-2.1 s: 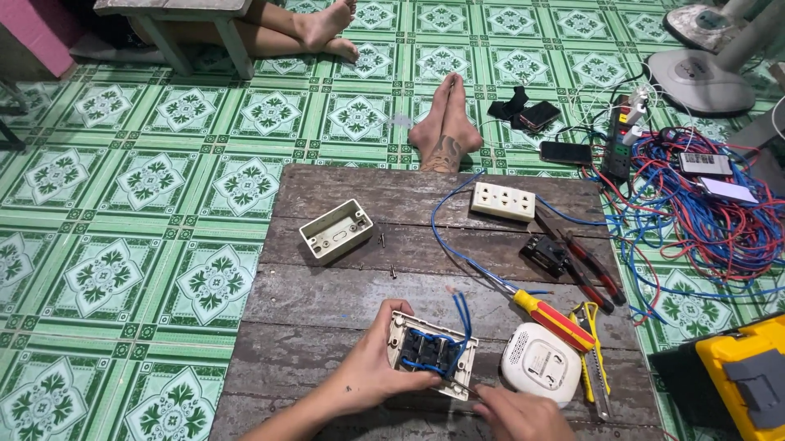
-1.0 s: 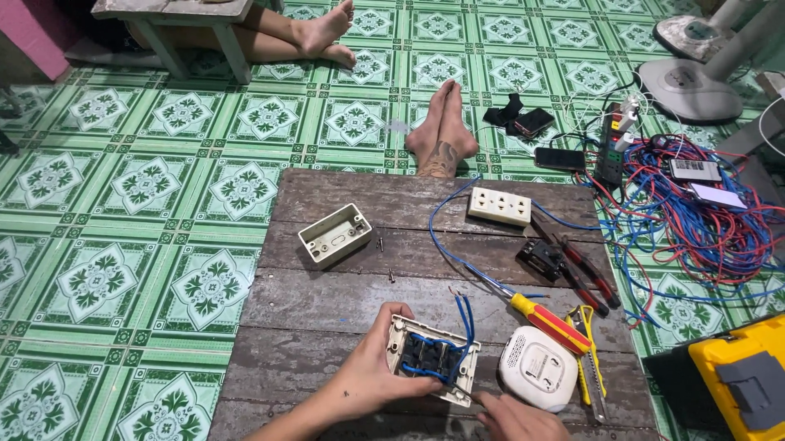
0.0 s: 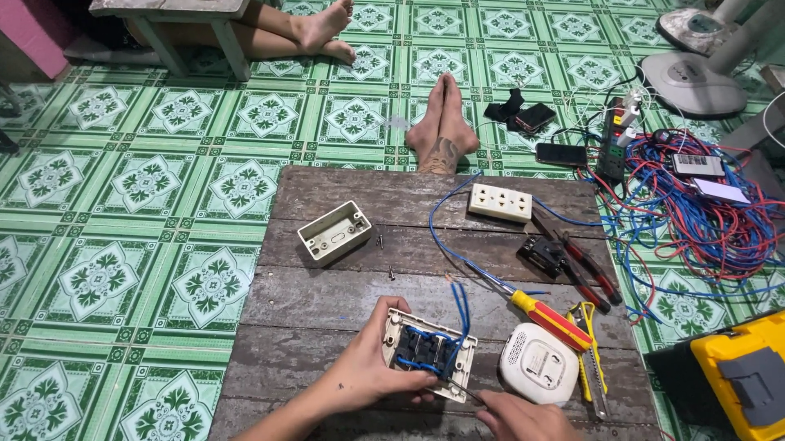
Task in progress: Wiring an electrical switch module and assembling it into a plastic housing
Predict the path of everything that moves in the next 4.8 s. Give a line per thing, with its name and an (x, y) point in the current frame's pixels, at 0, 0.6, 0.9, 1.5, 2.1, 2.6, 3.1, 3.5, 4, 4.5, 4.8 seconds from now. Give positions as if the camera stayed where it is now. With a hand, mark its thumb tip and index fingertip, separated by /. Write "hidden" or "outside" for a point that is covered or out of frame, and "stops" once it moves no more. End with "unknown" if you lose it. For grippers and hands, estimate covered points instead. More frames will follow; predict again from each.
left hand: (424, 379)/(412, 313) (424, 376)/(412, 310) (423, 380)/(410, 312) (426, 381)/(413, 313) (424, 377)/(413, 309) (424, 378)/(412, 311) (424, 389)/(413, 317) (426, 386)/(414, 319) (428, 389)/(415, 318) (431, 396)/(415, 319) (432, 397)/(414, 318)
right hand: (484, 419)/(483, 399) (485, 410)/(482, 391) (493, 402)/(470, 409) (493, 409)/(478, 403) (487, 408)/(484, 392) (484, 407)/(486, 389) (488, 415)/(480, 404) (485, 416)/(484, 405) (487, 409)/(485, 401) (488, 411)/(481, 430) (490, 405)/(483, 430)

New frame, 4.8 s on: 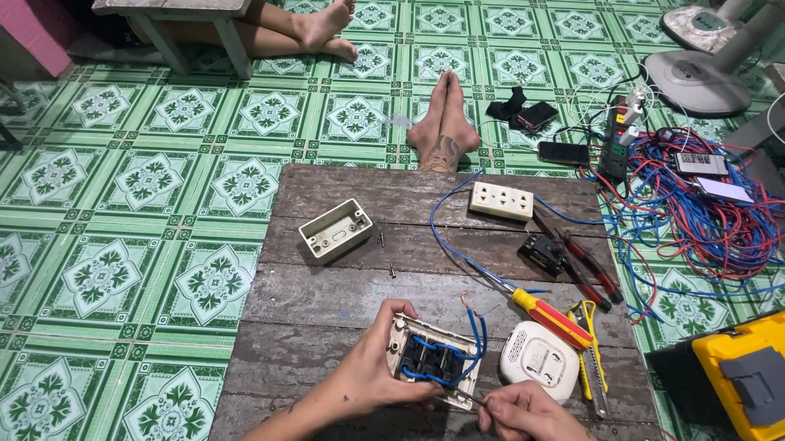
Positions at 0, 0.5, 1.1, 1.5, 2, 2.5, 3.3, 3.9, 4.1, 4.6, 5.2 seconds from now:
switch module with cream plate and blue wires: (434, 360) (433, 355) (431, 346) (434, 344) (419, 333) (429, 361) (396, 341) (399, 351) (397, 352) stops
cream plastic housing box: (336, 230) (336, 230) (336, 230) (336, 230) (336, 230) (336, 230) (336, 230) (336, 230) (336, 230) (345, 227) (483, 331)
small green-handled screwdriver: (480, 402) (475, 396) (497, 375) (516, 356) (535, 345) (543, 301) (555, 235) (524, 268) (526, 270) (539, 286) (539, 286)
left hand: (433, 395)/(415, 316) (433, 391)/(418, 312) (431, 375)/(415, 304) (443, 370)/(415, 305) (422, 347)/(404, 298) (422, 362)/(422, 316) (396, 356)/(378, 298) (402, 365)/(368, 316) (396, 368)/(367, 317) (342, 254)/(325, 203) (460, 365)/(478, 285)
right hand: (491, 403)/(484, 429) (488, 416)/(480, 399) (502, 398)/(490, 398) (475, 364)/(474, 353) (501, 339)/(497, 337) (474, 316)/(460, 282) (567, 257)/(560, 246) (533, 280)/(534, 267) (533, 275)/(536, 260) (438, 363)/(429, 326) (473, 398)/(492, 282)

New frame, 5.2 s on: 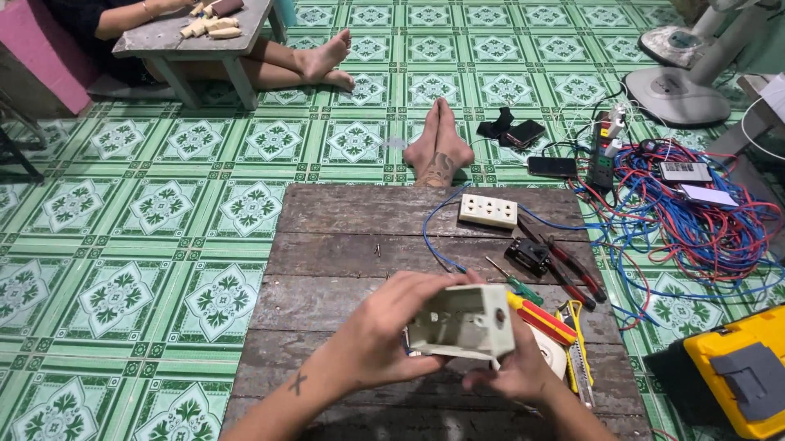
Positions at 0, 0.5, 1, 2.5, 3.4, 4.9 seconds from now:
switch module with cream plate and blue wires: (388, 352) (388, 352) (371, 342) (380, 351) (381, 333) (380, 334)
cream plastic housing box: (460, 322) (509, 278) (508, 264) (469, 289) (435, 345) (442, 332)
left hand: (442, 356)/(453, 280) (424, 330)/(392, 250) (441, 337)/(434, 331) (426, 329)/(427, 352) (423, 383)/(437, 380) (437, 361)/(452, 353)
right hand: (458, 389)/(471, 282) (504, 315)/(537, 260) (545, 274)/(500, 255) (484, 322)/(485, 289) (452, 369)/(426, 327) (461, 357)/(432, 300)

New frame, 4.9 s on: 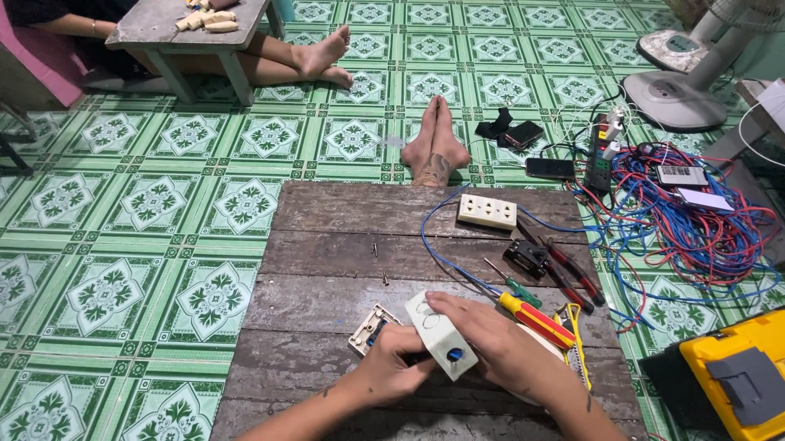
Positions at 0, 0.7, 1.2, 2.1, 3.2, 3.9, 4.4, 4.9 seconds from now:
switch module with cream plate and blue wires: (378, 334) (391, 344) (399, 377) (406, 386) (406, 386) (385, 374) (378, 370) (402, 380)
cream plastic housing box: (440, 333) (419, 350) (409, 352) (399, 361) (411, 361) stops
left hand: (434, 362)/(449, 354) (402, 382)/(428, 283) (397, 390)/(413, 295) (378, 382)/(402, 330) (393, 381)/(414, 326) (371, 386)/(392, 300) (372, 384)/(395, 310) (389, 377)/(404, 324)
right hand: (459, 358)/(431, 301) (439, 367)/(408, 345) (466, 381)/(433, 310) (471, 390)/(463, 380) (485, 341)/(499, 291) (411, 381)/(409, 335) (413, 390)/(403, 336) (458, 392)/(453, 342)

